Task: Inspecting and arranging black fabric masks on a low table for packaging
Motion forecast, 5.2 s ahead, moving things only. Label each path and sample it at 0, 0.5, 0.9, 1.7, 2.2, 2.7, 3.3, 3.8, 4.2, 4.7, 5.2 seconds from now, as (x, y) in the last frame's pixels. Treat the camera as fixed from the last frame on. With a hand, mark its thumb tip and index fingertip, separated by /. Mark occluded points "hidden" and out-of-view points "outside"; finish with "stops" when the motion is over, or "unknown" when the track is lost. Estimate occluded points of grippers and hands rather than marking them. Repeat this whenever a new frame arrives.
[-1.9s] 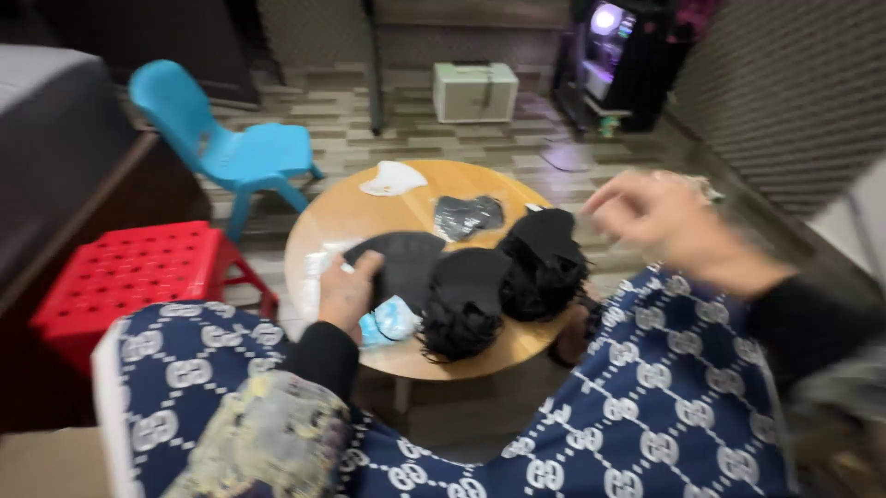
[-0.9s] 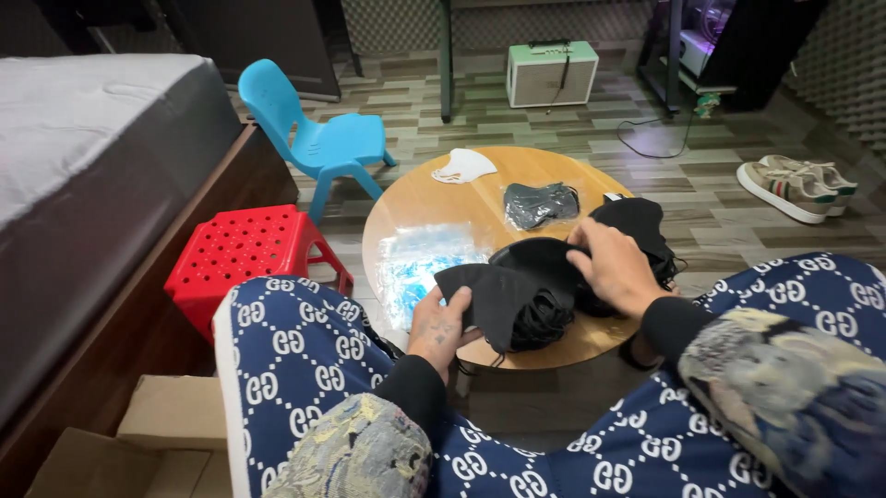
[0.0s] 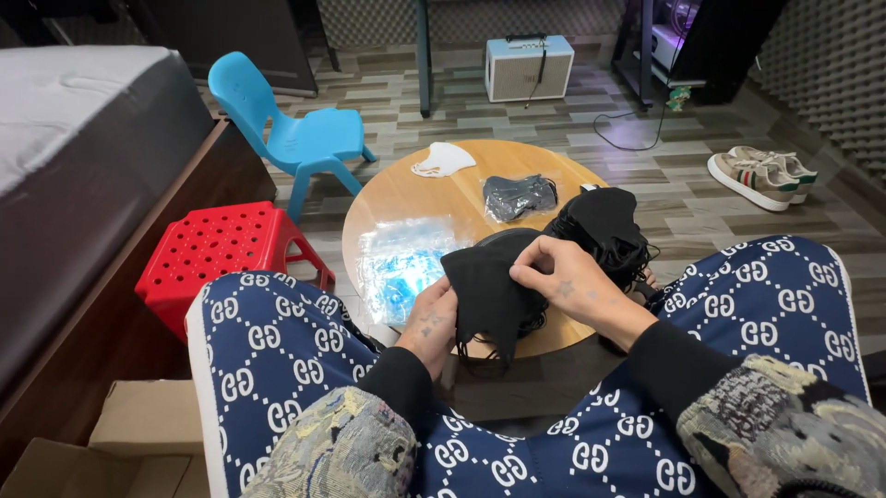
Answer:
stack of black fabric masks: (467, 295) (491, 299) (505, 300) (471, 307) (479, 301) (480, 303) (472, 290) (476, 299) (494, 303) (517, 302) (508, 301)
black fabric mask: hidden hidden hidden (507, 255) (507, 255) (520, 257) (557, 291) (503, 306) (508, 304) hidden hidden
left hand: (472, 268)/(480, 273) (466, 264)/(469, 274) (455, 255)/(472, 252) (462, 290)/(452, 304) (470, 281)/(459, 295) (471, 283)/(459, 299) (474, 271)/(464, 289) (504, 290)/(492, 301) (473, 253)/(484, 286) (461, 260)/(477, 255) (470, 251)/(490, 255)
right hand: (516, 274)/(519, 274) (520, 264)/(514, 262) (525, 263)/(509, 274) (537, 264)/(528, 260) (533, 278)/(536, 239) (547, 254)/(555, 240) (573, 268)/(567, 275) (531, 288)/(534, 285) (531, 283)/(534, 275) (539, 271)/(522, 282) (528, 265)/(513, 280)

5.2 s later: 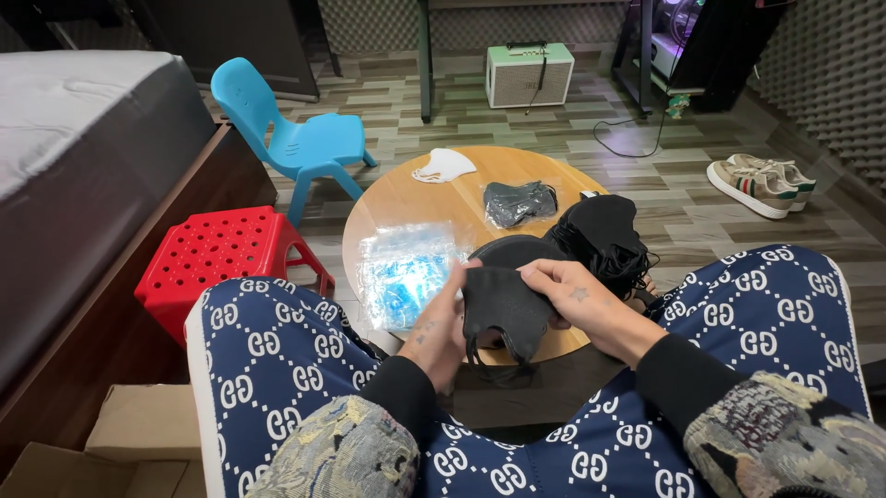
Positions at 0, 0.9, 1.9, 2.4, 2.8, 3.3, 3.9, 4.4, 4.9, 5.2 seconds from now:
stack of black fabric masks: (505, 307) (477, 313) (475, 300) (458, 282) (477, 305) (496, 308) (513, 306) (514, 308) (493, 310) (483, 309)
black fabric mask: hidden (507, 265) (533, 269) (511, 317) (503, 305) (506, 308) hidden hidden hidden hidden
left hand: (466, 257)/(487, 261) (465, 296)/(459, 310) (464, 288)/(460, 302) (485, 283)/(474, 298) (507, 298)/(502, 306) (467, 240)/(490, 279) (470, 259)/(480, 260) (466, 269)/(480, 264) (487, 302)/(483, 317) (477, 299)/(472, 312)
right hand: (524, 271)/(510, 286) (533, 284)/(536, 246) (568, 252)/(563, 250) (541, 288)/(527, 287) (531, 285)/(531, 284) (533, 285)/(533, 280) (534, 275)/(522, 284) (532, 278)/(516, 297) (524, 272)/(517, 285) (539, 280)/(539, 258)

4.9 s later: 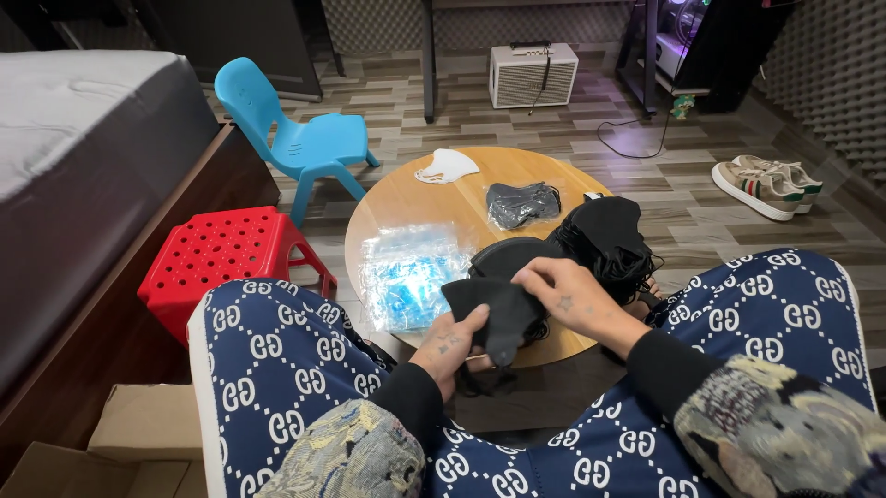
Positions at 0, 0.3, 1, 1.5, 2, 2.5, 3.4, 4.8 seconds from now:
stack of black fabric masks: (494, 311) (484, 310) (488, 313) (486, 313) (473, 296) (463, 281) (496, 305) (479, 305)
black fabric mask: hidden (509, 261) (509, 261) (518, 265) (551, 261) (509, 323) (510, 304) hidden
left hand: (488, 303)/(484, 318) (478, 300)/(473, 313) (478, 302)/(472, 314) (477, 301)/(471, 313) (468, 286)/(464, 300) (485, 287)/(477, 295) (490, 273)/(492, 296) (465, 290)/(464, 306)
right hand: (525, 272)/(518, 286) (540, 281)/(540, 259) (540, 286)/(548, 243) (550, 258)/(556, 246) (592, 235)/(584, 231) (550, 290)/(543, 288) (536, 275)/(542, 274) (536, 266)/(536, 250)

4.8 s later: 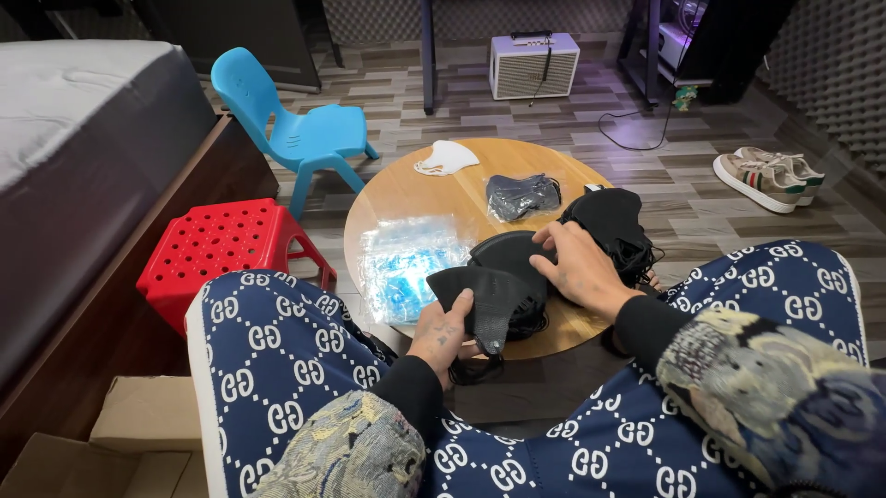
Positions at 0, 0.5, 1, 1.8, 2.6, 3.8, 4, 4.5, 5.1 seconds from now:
stack of black fabric masks: (482, 299) (480, 304) (482, 304) (460, 276) (499, 304) (515, 301) (509, 300) (484, 296) (489, 299)
black fabric mask: (508, 256) (508, 256) (516, 258) (515, 316) (509, 302) hidden hidden hidden hidden
left hand: (468, 284)/(466, 300) (469, 286)/(464, 302) (471, 286)/(464, 303) (477, 281)/(471, 293) (469, 240)/(487, 279) (481, 256)/(496, 265) (504, 292)/(501, 305) (474, 289)/(466, 299) (476, 288)/(465, 298)
right hand: (540, 261)/(540, 244) (533, 278)/(541, 239) (547, 251)/(557, 235) (550, 286)/(533, 286) (539, 284)/(544, 279) (531, 266)/(518, 273) (526, 267)/(515, 271) (539, 277)/(537, 252) (536, 275)/(546, 238)

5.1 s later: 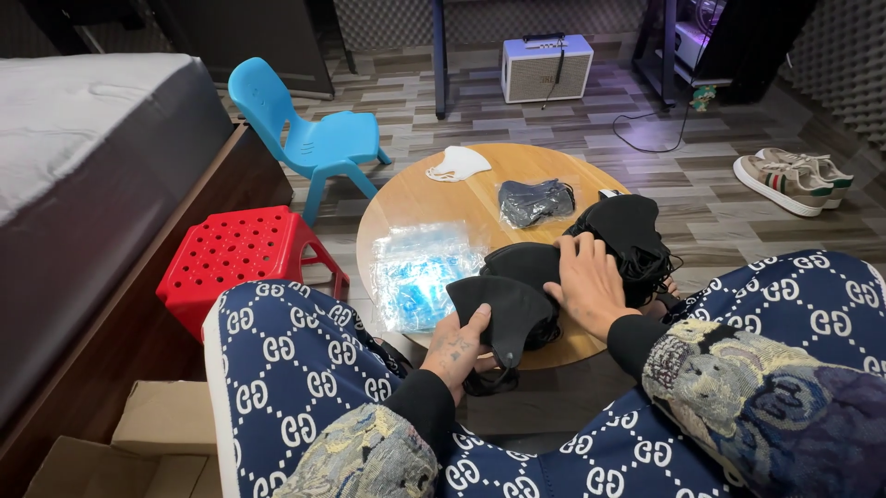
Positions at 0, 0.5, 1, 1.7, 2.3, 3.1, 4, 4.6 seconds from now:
stack of black fabric masks: (503, 310) (501, 307) (495, 295) (496, 310) (523, 316) (527, 311) (500, 307) (496, 307)
black fabric mask: (525, 264) (534, 267) (602, 287) (522, 309) (532, 317) hidden hidden hidden
left hand: (490, 300)/(478, 308) (490, 298)/(479, 308) (491, 287)/(485, 295) (518, 288)/(508, 296) (509, 269)/(494, 284) (508, 285)/(510, 296) (487, 301)/(473, 306) (486, 298)/(474, 304)
right hand: (550, 284)/(561, 247) (569, 260)/(574, 249) (629, 259)/(622, 258) (552, 288)/(556, 285) (548, 283)/(540, 290) (546, 275)/(535, 288) (552, 290)/(559, 250) (569, 269)/(571, 261)

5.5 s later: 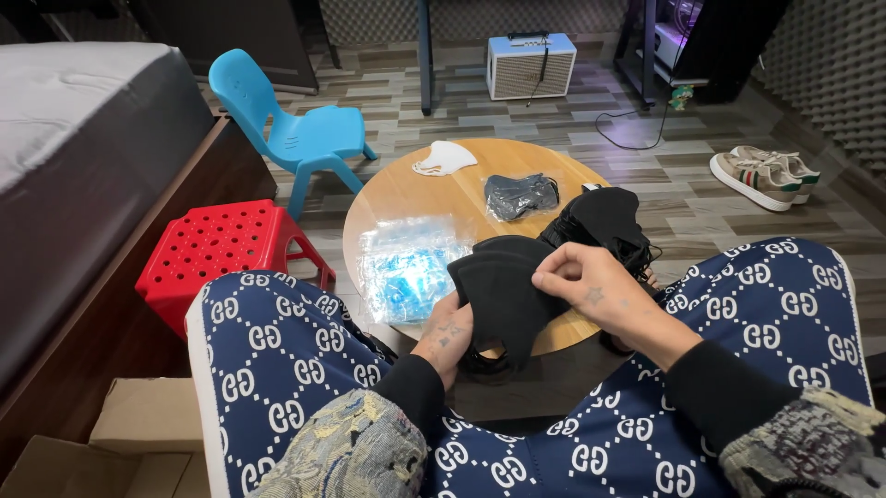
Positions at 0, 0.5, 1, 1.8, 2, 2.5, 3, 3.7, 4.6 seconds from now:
stack of black fabric masks: (478, 293) (498, 300) (509, 305) (514, 301) (506, 299) (488, 298) (489, 301) (479, 284) (485, 297)
black fabric mask: hidden hidden hidden hidden hidden (509, 255) (512, 256) (572, 262) (510, 298)
left hand: (501, 277)/(490, 285) (482, 259)/(489, 282) (485, 264)/(485, 279) (499, 277)/(502, 289) (494, 291)/(490, 306) (477, 286)/(467, 297) (479, 285)/(467, 297) (469, 274)/(462, 287) (509, 289)/(507, 295)
right hand: (539, 282)/(537, 279) (540, 276)/(543, 271) (536, 270)/(527, 281) (531, 263)/(517, 275) (529, 262)/(521, 278) (536, 272)/(543, 238) (540, 267)/(551, 241) (608, 247)/(601, 248) (544, 284)/(548, 281)

